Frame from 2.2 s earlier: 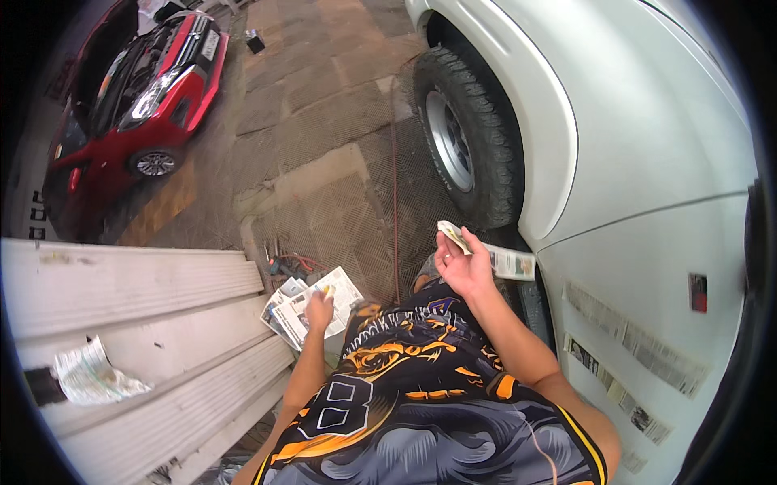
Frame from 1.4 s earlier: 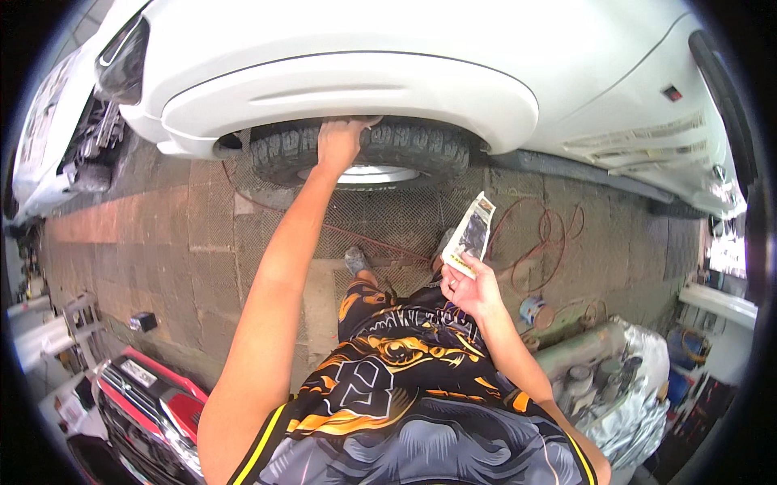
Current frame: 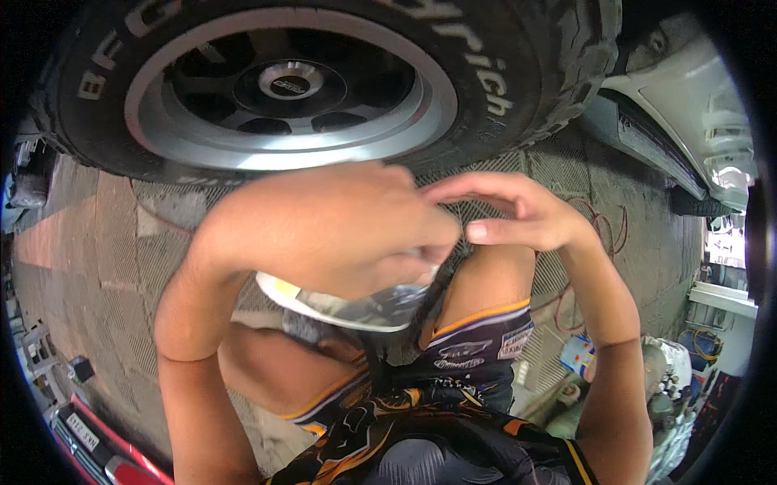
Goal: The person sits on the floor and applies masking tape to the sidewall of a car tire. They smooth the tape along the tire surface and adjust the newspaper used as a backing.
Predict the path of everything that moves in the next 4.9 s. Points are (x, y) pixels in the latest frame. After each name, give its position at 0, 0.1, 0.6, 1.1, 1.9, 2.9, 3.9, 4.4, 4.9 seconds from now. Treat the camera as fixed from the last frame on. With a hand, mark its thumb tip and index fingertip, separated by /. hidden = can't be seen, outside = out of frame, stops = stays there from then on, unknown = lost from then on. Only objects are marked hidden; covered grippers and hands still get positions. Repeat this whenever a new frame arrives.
newspaper strip with taped edge: (358, 306) (361, 287) (305, 217) (350, 214) (409, 230) (398, 236) (398, 239) (397, 239) (429, 242)
left hand: (415, 279)/(415, 264) (419, 263)/(416, 245) (269, 174)/(275, 159) (250, 73)/(265, 20) (277, 36)/(307, 10) (276, 43)/(301, 11) (302, 56)/(325, 16) (311, 57)/(332, 20) (447, 212)/(449, 183)
right hand: (470, 239)/(434, 198) (448, 242)/(414, 213) (412, 186)/(410, 180) (406, 170)/(409, 169) (412, 193)/(411, 188) (406, 199)/(404, 194) (404, 202)/(402, 198) (404, 203)/(403, 197) (448, 196)/(445, 183)

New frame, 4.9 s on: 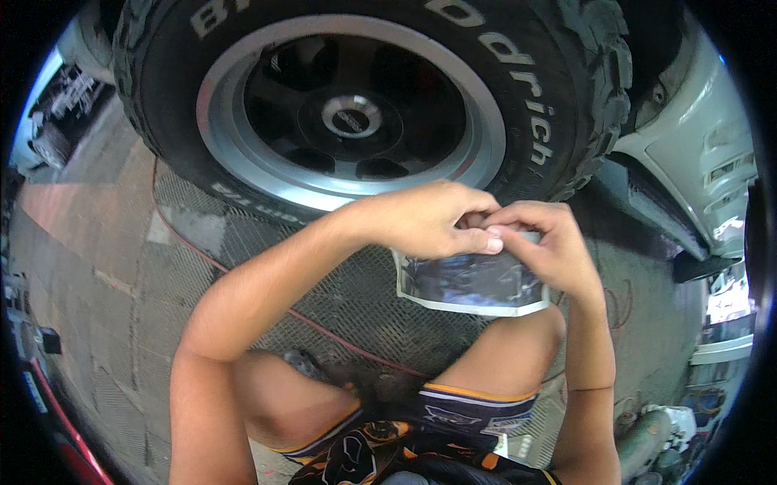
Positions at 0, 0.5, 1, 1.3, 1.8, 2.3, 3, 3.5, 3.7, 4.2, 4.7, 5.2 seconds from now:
newspaper strip with taped edge: (471, 279) (538, 266) (586, 233) (546, 205) (158, 181) (359, 102) (397, 139) (309, 166) (452, 267) (473, 258) (485, 265) (497, 233)
left hand: (494, 246)/(492, 225) (516, 237)/(515, 233) (508, 244)/(515, 191) (511, 204)/(517, 171) (263, 154)/(295, 96) (291, 92)/(325, 34) (328, 151)/(390, 92) (367, 217)/(372, 196) (461, 307)/(471, 273) (537, 316)/(550, 264) (492, 238)/(494, 236) (492, 210)/(496, 210)
right hand: (494, 234)/(490, 223) (601, 238)/(612, 216) (668, 202)/(668, 194) (574, 196)/(569, 160) (581, 229)/(510, 142) (451, 156)/(425, 160) (487, 162)/(484, 163) (457, 253)/(456, 207) (449, 288)/(500, 223) (518, 263)/(541, 201) (530, 232)/(529, 174) (547, 178)/(549, 169)

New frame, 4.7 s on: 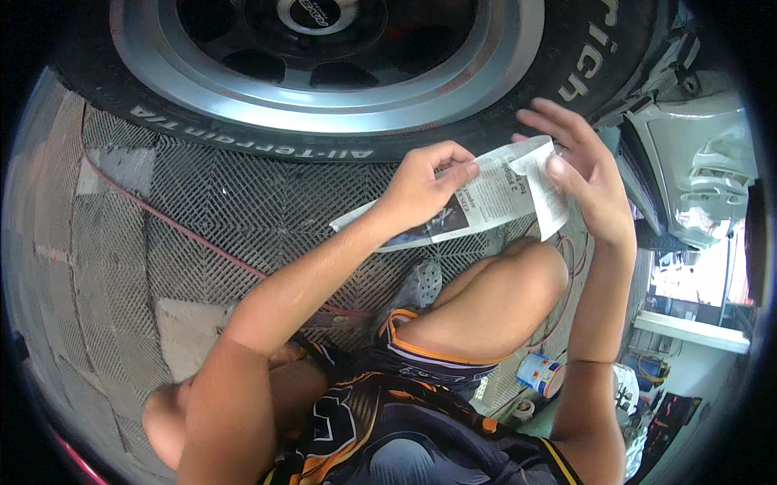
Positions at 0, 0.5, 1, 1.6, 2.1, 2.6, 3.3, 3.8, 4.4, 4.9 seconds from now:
newspaper strip with taped edge: (467, 204) (482, 167) (490, 153) (475, 166) (482, 149) (480, 151) (482, 164) (484, 147) (485, 145) (487, 141)
left hand: (474, 171)/(474, 169) (474, 138)/(476, 139) (475, 130)/(471, 133) (452, 139)/(450, 143) (445, 138)/(444, 144) (456, 135)/(448, 142) (499, 201)/(465, 136) (484, 158)/(492, 124) (481, 152)/(492, 119) (483, 150)/(495, 113)
right hand: (543, 177)/(536, 106) (562, 116)/(562, 107) (575, 101)/(588, 107) (574, 118)/(578, 113) (573, 96)/(587, 74) (562, 71)/(595, 69) (575, 82)/(605, 76) (563, 73)/(586, 60) (562, 69)/(580, 53) (564, 61)/(593, 55)

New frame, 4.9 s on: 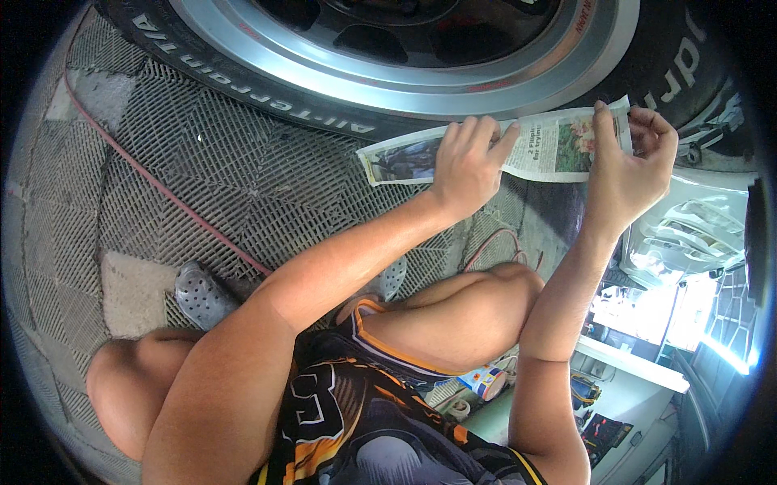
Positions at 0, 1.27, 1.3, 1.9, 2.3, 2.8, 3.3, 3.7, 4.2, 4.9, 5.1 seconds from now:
newspaper strip with taped edge: (507, 150) (506, 150) (506, 150) (510, 142) (511, 141) (512, 140) (517, 142) (520, 140) (522, 142) stops
left hand: (493, 156)/(517, 126) (520, 181)/(540, 128) (527, 189)/(542, 131) (534, 177)/(551, 118) (513, 152)/(546, 119) (515, 155)/(549, 119) (511, 143)/(520, 128) (513, 146)/(520, 132) stops
right hand: (605, 106)/(630, 111) (604, 101)/(631, 108) (603, 101)/(631, 109) (603, 93)/(631, 101) (598, 90)/(633, 93) (606, 89)/(634, 96) (608, 89)/(637, 93) (608, 85)/(640, 84) (614, 92)/(648, 95) (615, 84)/(651, 84) (616, 82)/(652, 85)

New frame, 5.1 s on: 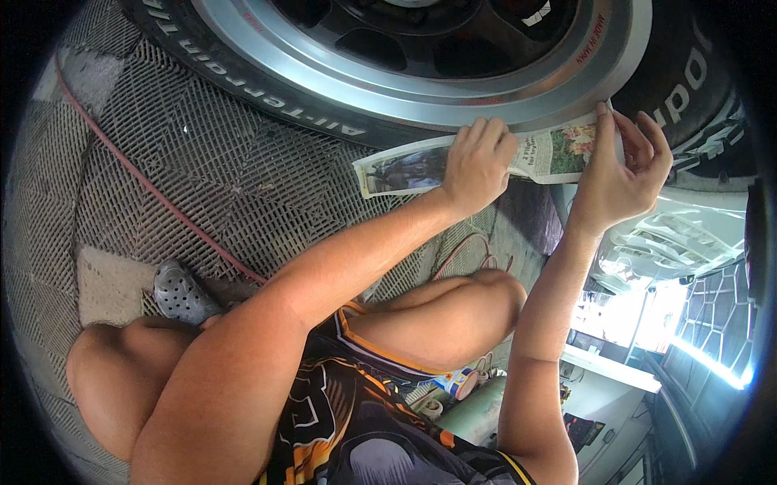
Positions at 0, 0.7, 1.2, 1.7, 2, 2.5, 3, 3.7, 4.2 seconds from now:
left hand: (503, 160)/(511, 145) (501, 159)/(512, 144) (502, 160)/(511, 144) (502, 161)/(512, 142) (503, 161)/(520, 133) stops
right hand: (605, 108)/(638, 114) (608, 109)/(642, 108) (609, 109)/(643, 113) (610, 107)/(641, 111) (606, 105)/(642, 107) (578, 119)/(645, 139) (583, 121)/(639, 135) (578, 117)/(643, 140) (574, 123)/(641, 152)

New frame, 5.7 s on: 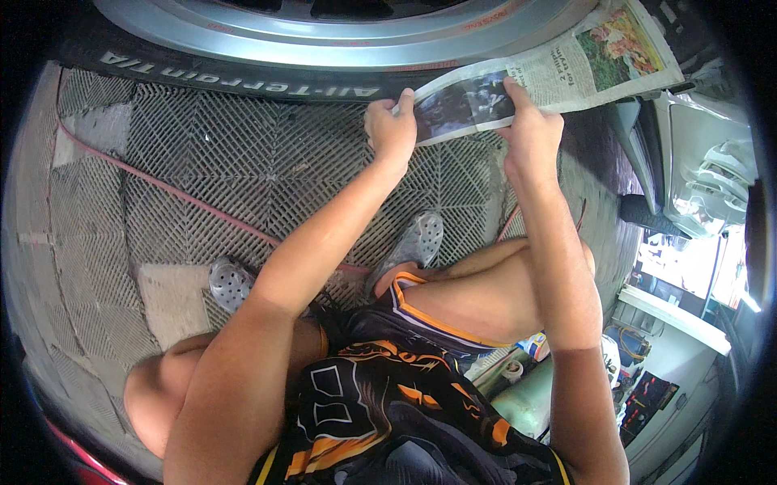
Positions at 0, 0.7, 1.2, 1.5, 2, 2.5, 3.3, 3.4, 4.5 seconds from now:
newspaper strip with taped edge: (522, 82) (520, 87) (514, 88) (513, 88) (512, 89) (512, 89) (511, 84) (513, 88) (505, 89)
left hand: (403, 92)/(393, 106) (429, 134)/(415, 86) (408, 122)/(437, 94) (404, 116)/(429, 93) (409, 117)/(435, 95) (409, 112)/(433, 91) (380, 104)/(362, 94) (367, 103)/(374, 121) (347, 90)/(337, 85)
right hand: (508, 79)/(503, 79) (483, 91)/(476, 91) (485, 89)/(484, 86) (484, 87)/(486, 84) (487, 90)/(492, 87) (491, 89)/(493, 88) (489, 82)/(489, 82) (494, 83)/(491, 84) (474, 89)/(478, 91)

